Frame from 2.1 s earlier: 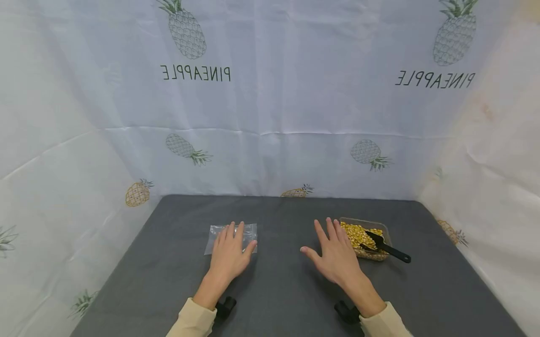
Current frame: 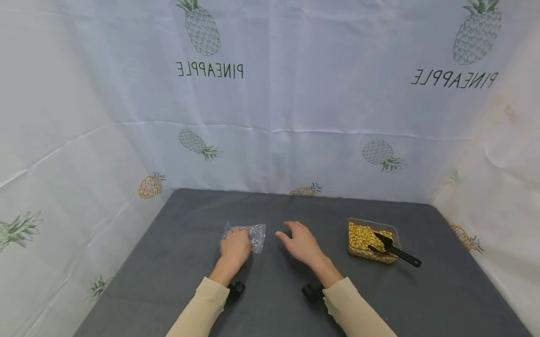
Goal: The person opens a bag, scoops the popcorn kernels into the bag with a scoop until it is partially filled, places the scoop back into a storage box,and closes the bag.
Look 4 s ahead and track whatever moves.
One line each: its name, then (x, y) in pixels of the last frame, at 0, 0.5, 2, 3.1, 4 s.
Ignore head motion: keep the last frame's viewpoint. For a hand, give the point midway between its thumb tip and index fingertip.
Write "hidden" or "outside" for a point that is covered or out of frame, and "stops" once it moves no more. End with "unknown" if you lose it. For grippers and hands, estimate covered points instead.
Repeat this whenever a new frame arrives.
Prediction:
clear plastic zip bag: (245, 235) (248, 234) (259, 237) (275, 230) (281, 230)
left hand: (247, 240) (247, 239) (256, 244) (286, 242) (293, 241)
right hand: (280, 230) (274, 231) (273, 232) (284, 228) (292, 230)

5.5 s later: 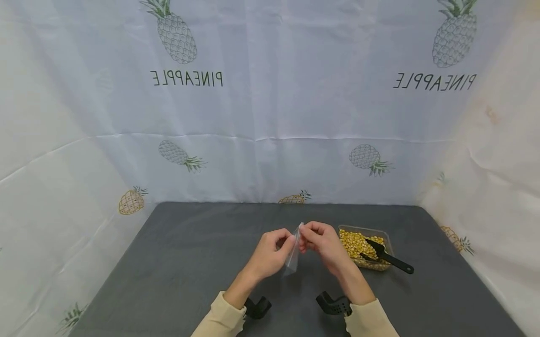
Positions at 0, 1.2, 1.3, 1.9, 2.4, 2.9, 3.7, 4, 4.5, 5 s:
left hand: (297, 246) (292, 247) (292, 247) (290, 244) (290, 244) (289, 244) (288, 244) (286, 243) (282, 241) (277, 242)

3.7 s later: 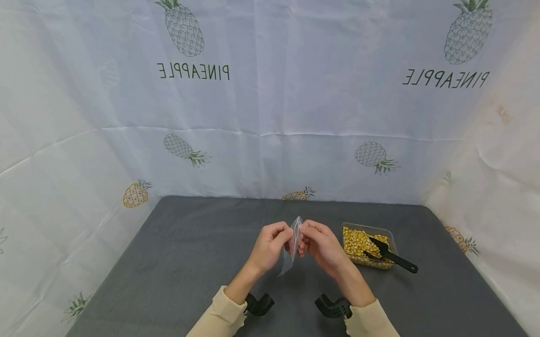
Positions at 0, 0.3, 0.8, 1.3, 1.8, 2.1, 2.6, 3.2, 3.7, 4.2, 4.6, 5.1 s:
left hand: (291, 240) (290, 238) (286, 236) (280, 237) (278, 240) (282, 241) (291, 234) (307, 244) (305, 239) stops
right hand: (302, 236) (303, 235) (306, 235) (309, 238) (311, 242) (311, 240) (310, 238) (308, 240) (307, 239) (307, 238) (309, 239) (308, 245)

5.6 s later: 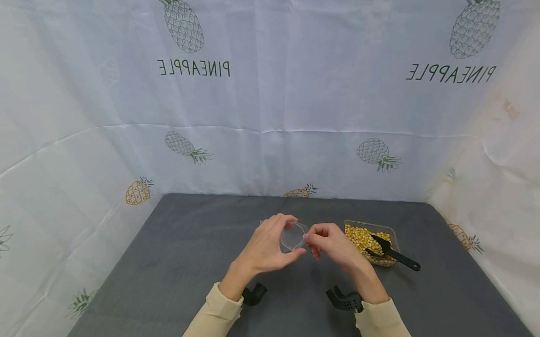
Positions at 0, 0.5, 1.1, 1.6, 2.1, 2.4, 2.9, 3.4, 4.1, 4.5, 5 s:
right hand: (308, 245) (309, 245) (312, 248) (325, 250) (346, 258) (364, 259) (390, 255) (399, 258) (395, 256) (396, 254) (402, 254)

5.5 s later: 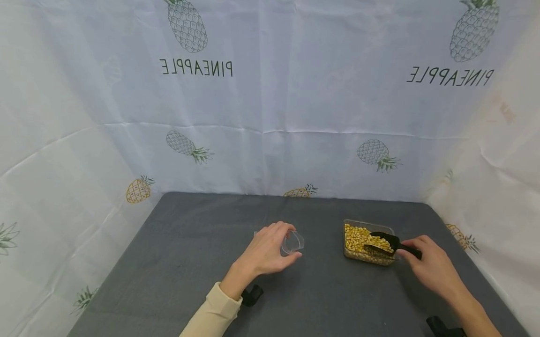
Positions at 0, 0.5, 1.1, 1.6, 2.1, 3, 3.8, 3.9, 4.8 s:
black plastic scoop: (395, 244) (394, 246) (386, 244) (373, 240) (362, 241) (340, 244) (323, 247) (322, 247) (319, 248)
scoopful of yellow popcorn kernels: (379, 243) (377, 243) (368, 239) (355, 236) (342, 236) (323, 241) (307, 248) (307, 247) (305, 252)
right hand: (403, 252) (404, 252) (395, 250) (382, 245) (368, 244) (348, 246) (331, 250) (330, 250) (325, 252)

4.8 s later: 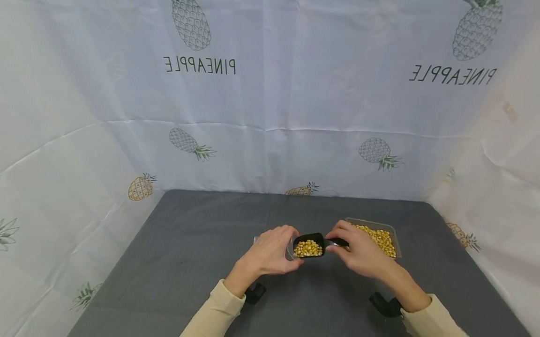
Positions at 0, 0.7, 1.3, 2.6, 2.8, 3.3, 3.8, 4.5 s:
black plastic scoop: (322, 243) (322, 242) (323, 240) (336, 241) (339, 240) (355, 237) (368, 236) (391, 238)
scoopful of yellow popcorn kernels: (307, 249) (305, 249) hidden (269, 273) stops
right hand: (327, 249) (327, 248) (328, 247) (343, 245) (347, 244) (362, 241) (376, 240) (398, 242)

